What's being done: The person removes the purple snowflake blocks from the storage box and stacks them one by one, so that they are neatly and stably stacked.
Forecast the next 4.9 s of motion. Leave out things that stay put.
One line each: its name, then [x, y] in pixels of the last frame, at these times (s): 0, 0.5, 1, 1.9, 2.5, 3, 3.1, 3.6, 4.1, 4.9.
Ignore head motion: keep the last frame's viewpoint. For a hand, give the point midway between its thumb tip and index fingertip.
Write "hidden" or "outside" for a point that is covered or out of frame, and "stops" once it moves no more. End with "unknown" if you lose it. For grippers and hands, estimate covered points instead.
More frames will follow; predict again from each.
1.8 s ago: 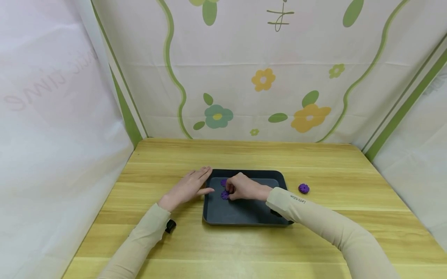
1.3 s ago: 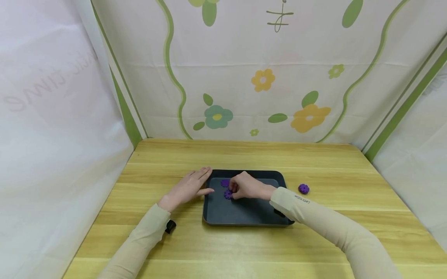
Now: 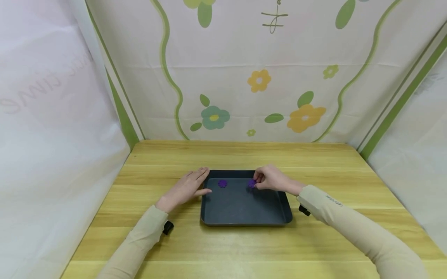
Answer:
purple snowflake block: [252, 184] [265, 180] [276, 179] [293, 179] [299, 183] stops
right hand: [255, 186] [268, 183] [280, 181] [298, 183] [304, 186] stops

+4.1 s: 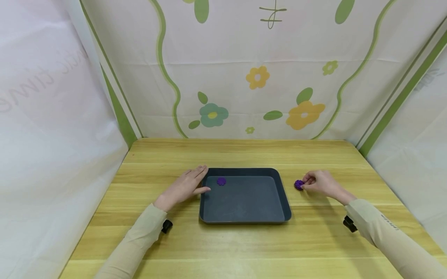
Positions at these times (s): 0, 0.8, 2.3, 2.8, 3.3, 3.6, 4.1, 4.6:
right hand: [305, 187] [305, 187] [270, 174] [254, 174] [240, 178] [236, 181] [229, 184] [224, 184]

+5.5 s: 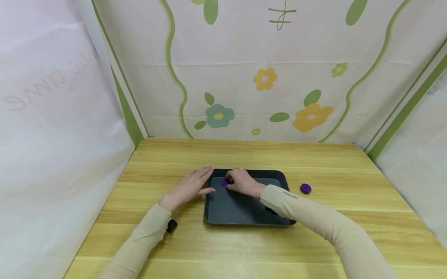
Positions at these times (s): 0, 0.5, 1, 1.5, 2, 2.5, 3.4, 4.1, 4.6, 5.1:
purple snowflake block: [226, 183] [226, 183] [227, 186] [233, 184] [240, 184] [252, 183] [275, 176] [293, 179] [304, 183] [305, 186]
right hand: [225, 184] [226, 185] [227, 187] [233, 185] [241, 186] [253, 185] [277, 179] [296, 182] [306, 187] [309, 190]

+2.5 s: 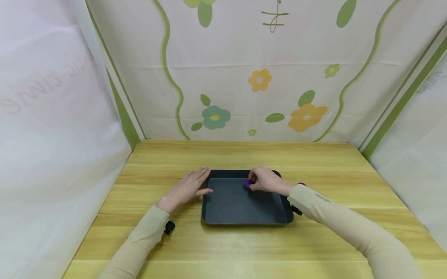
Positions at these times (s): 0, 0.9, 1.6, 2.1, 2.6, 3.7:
purple snowflake block: [248, 183] [271, 176] [289, 178] [299, 182] [301, 184] [301, 185]
right hand: [250, 185] [273, 179] [292, 181] [302, 185] [304, 189] [305, 189]

